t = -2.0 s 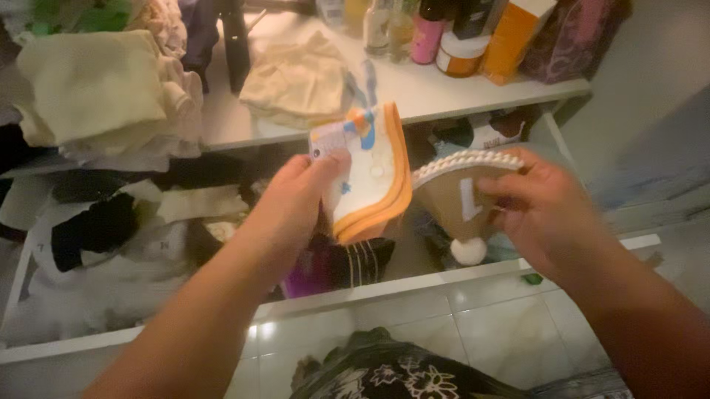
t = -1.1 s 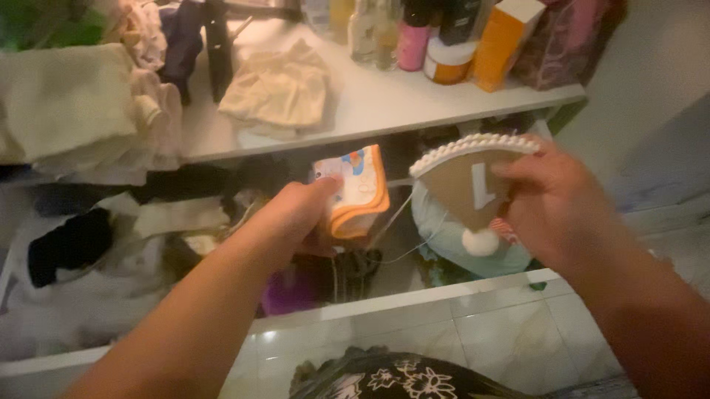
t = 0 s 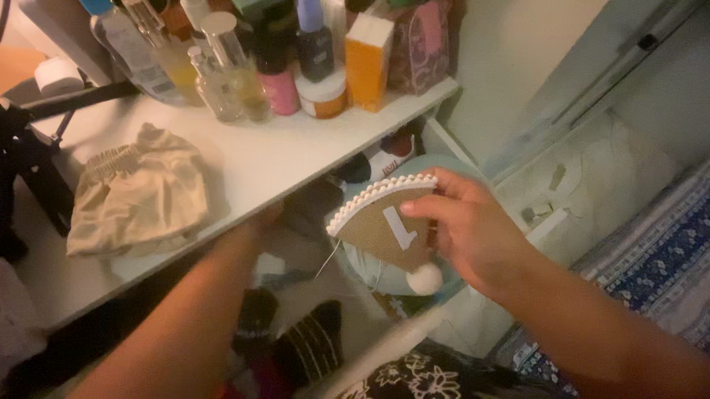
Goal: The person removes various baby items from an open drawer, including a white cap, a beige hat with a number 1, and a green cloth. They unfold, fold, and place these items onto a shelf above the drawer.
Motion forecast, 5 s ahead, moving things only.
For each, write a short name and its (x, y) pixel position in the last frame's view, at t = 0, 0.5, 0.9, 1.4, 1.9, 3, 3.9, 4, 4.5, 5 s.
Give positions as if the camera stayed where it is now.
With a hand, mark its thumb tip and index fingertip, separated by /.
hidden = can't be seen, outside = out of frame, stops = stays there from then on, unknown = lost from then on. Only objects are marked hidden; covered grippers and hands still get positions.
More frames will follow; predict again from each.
white cloth with orange trim: hidden hidden hidden hidden hidden (292, 196) (283, 196) (287, 196) (281, 230) (281, 230)
beige party hat with number 1: (389, 226) (388, 232) (388, 233) (392, 238) (392, 238) (393, 243) (395, 238) (395, 238) (356, 242) (334, 251)
left hand: (287, 160)/(279, 174) (308, 165)/(297, 171) (295, 204)/(284, 202) (294, 183)/(286, 175) (298, 181)/(289, 168) (279, 186)/(267, 178) (286, 166)/(270, 166) (283, 198)/(265, 199) (250, 231)/(270, 226) (336, 308)/(337, 278)
right hand: (412, 203)/(400, 190) (408, 208)/(395, 192) (407, 209)/(394, 195) (409, 213)/(395, 200) (410, 214)/(395, 203) (411, 220)/(392, 204) (416, 215)/(397, 202) (413, 213)/(396, 200) (370, 217)/(355, 202) (350, 223)/(328, 206)

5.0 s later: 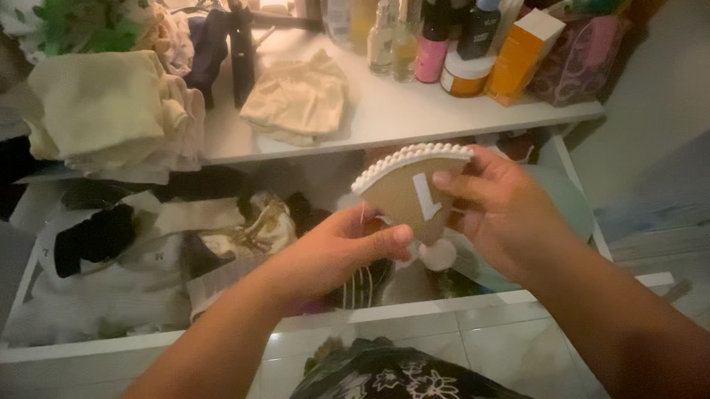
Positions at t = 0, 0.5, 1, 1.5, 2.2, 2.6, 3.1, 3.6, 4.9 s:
beige party hat with number 1: (418, 193) (459, 184) (449, 202) (454, 195) (482, 166) (568, 151) (499, 192) (492, 203) (496, 204)
left hand: (404, 229)/(408, 222) (371, 197)/(367, 217) (437, 207)/(432, 202) (426, 209)/(444, 200) (431, 212)/(439, 174) (409, 230)/(406, 189) (428, 261)/(433, 224) (431, 265)/(432, 224) (427, 264)/(417, 225)
right hand: (443, 173)/(430, 156) (485, 172)/(485, 154) (453, 197)/(455, 179) (445, 200)/(454, 173) (495, 157)/(497, 144) (573, 142)/(558, 119) (496, 185)/(491, 163) (481, 202)/(489, 153) (482, 179)/(504, 143)

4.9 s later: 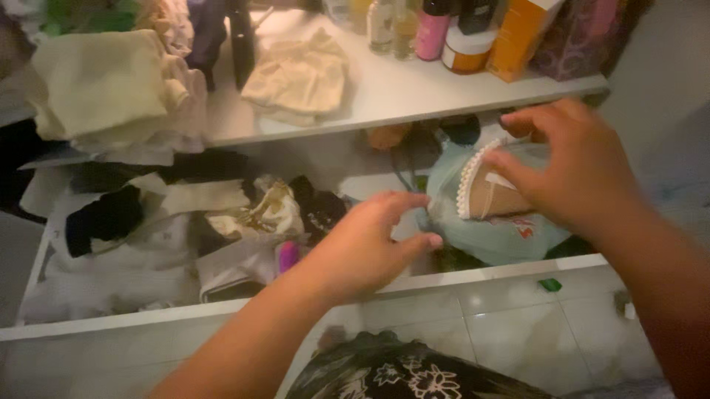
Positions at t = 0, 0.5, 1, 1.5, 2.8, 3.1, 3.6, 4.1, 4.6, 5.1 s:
beige party hat with number 1: (501, 186) (520, 179) stops
cream animal-print baby cloth: (262, 214) (262, 214) (262, 214) (262, 214) (282, 208) (274, 167) (352, 173) (311, 182) (310, 210) (314, 196)
left hand: (432, 246)/(422, 207) (303, 188)/(305, 167) (226, 209)/(238, 191) (180, 208)/(189, 182) (249, 185)/(264, 171) (208, 95)/(251, 102) (258, 139)/(276, 141) (296, 142)/(328, 149) (301, 151)/(291, 113) (288, 204)/(281, 123)
right hand: (488, 159)/(511, 122) (383, 204)/(388, 184) (385, 246)/(381, 188) (362, 278)/(360, 213) (290, 170)/(309, 150) (305, 164)/(321, 168) (373, 94)/(363, 88) (290, 151)/(301, 120) (292, 239)/(313, 139) (319, 208)/(333, 179)

